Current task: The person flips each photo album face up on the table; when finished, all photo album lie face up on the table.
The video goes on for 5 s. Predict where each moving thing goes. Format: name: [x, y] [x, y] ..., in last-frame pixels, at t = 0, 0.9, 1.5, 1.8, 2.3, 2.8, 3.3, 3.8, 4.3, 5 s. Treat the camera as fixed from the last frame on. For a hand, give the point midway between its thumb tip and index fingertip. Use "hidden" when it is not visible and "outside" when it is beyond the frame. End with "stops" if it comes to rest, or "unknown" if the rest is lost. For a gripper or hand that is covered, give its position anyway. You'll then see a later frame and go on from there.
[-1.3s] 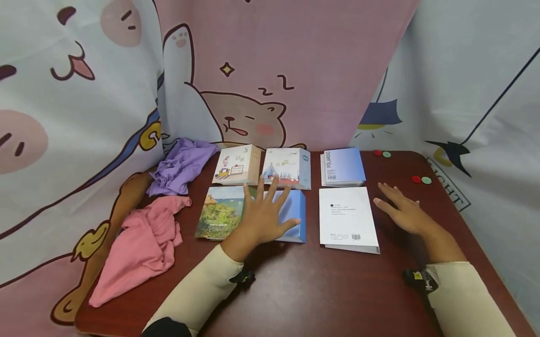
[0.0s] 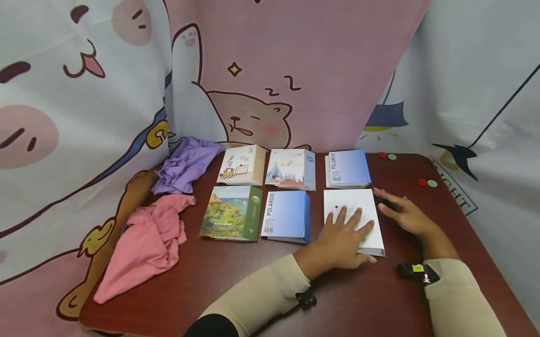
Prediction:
white photo album with black lettering: [353, 221] [353, 221] [352, 220] [358, 221] [371, 211] [367, 215] [361, 222] stops
left hand: [382, 241] [392, 244] [393, 242] [396, 239] [386, 228] [375, 224] [363, 227] [358, 230] [354, 226] [319, 216]
right hand: [383, 197] [381, 200] [381, 202] [385, 200] [389, 186] [379, 199] [372, 217] [370, 222] [372, 221] [339, 204]

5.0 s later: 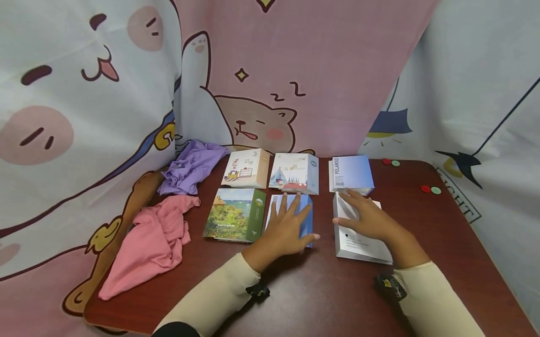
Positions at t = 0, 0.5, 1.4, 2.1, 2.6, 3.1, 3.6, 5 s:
blue Polaroid photo album: [289, 220] [289, 220] hidden [295, 215] [305, 213] [305, 215] [304, 218] [300, 220]
right hand: [342, 208] [320, 206] [316, 207] [320, 204] [319, 197] [314, 208] [317, 215] [316, 217]

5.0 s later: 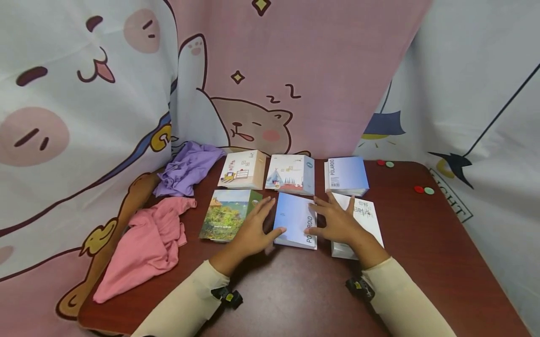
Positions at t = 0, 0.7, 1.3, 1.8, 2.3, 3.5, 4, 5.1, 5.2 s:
green landscape photo album: [231, 216] [231, 216] [232, 217] [232, 216] [233, 217] [241, 213] [241, 209] [233, 216] [233, 216]
left hand: [286, 213] [254, 212] [251, 224] [254, 228] [254, 228] [247, 219] [240, 212] [226, 215] [227, 217]
right hand: [312, 218] [285, 210] [265, 203] [260, 203] [259, 205] [259, 191] [255, 183] [244, 218] [244, 219]

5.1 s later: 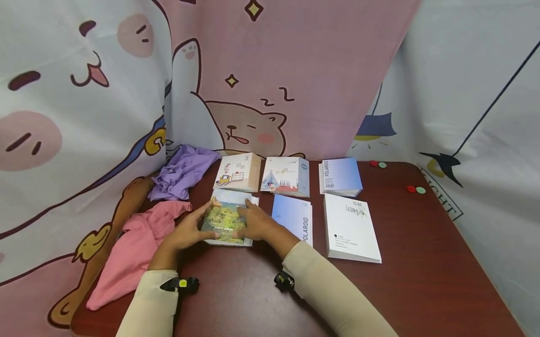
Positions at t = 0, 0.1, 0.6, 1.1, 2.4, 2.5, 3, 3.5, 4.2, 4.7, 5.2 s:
cream cartoon photo album with peach spine: [238, 172] [238, 172] [238, 172] [238, 172] [238, 172] [238, 172] [238, 172] [238, 172] [242, 168] [244, 163] [240, 161]
left hand: [222, 217] [223, 219] [226, 215] [244, 195] [258, 180] [258, 180] [258, 182] [257, 182] [254, 175] [249, 165] [239, 161]
right hand: [240, 220] [239, 221] [251, 209] [293, 189] [342, 177] [337, 176] [307, 171] [277, 176] [257, 181] [255, 172] [250, 182]

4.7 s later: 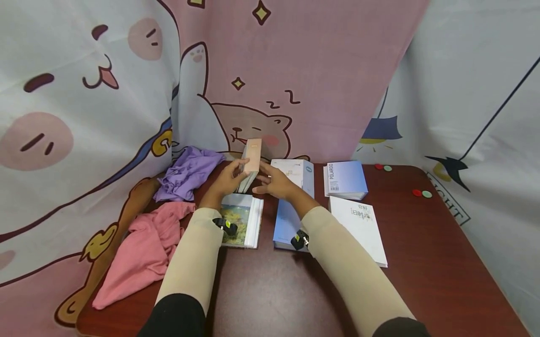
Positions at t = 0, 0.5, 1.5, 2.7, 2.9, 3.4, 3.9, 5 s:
cream cartoon photo album with peach spine: [250, 165] [246, 163] [244, 173] stops
white cartoon photo album with pale blue spine: [291, 179] [291, 179] [291, 179] [291, 178] [292, 178] [291, 176] [294, 170] [294, 165]
left hand: [254, 166] [244, 163] [239, 170] [289, 177] [294, 180] [297, 185] [298, 182] [295, 164]
right hand: [260, 174] [256, 184] [261, 187] [307, 181] [308, 184] [307, 186] [314, 169] [302, 172]

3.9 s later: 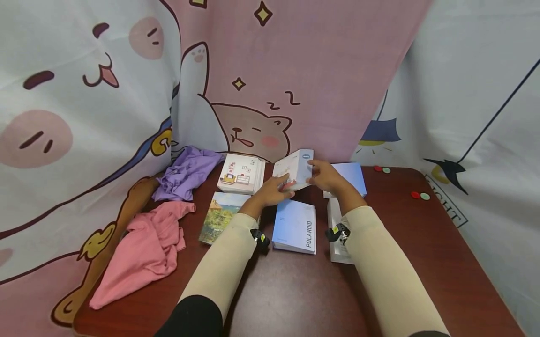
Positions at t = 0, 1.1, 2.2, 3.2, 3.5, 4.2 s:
left hand: [298, 182] [295, 165] [286, 179] [316, 173] [330, 180] [350, 192]
right hand: [314, 170] [302, 173] [307, 185] [339, 165] [355, 171] [359, 182]

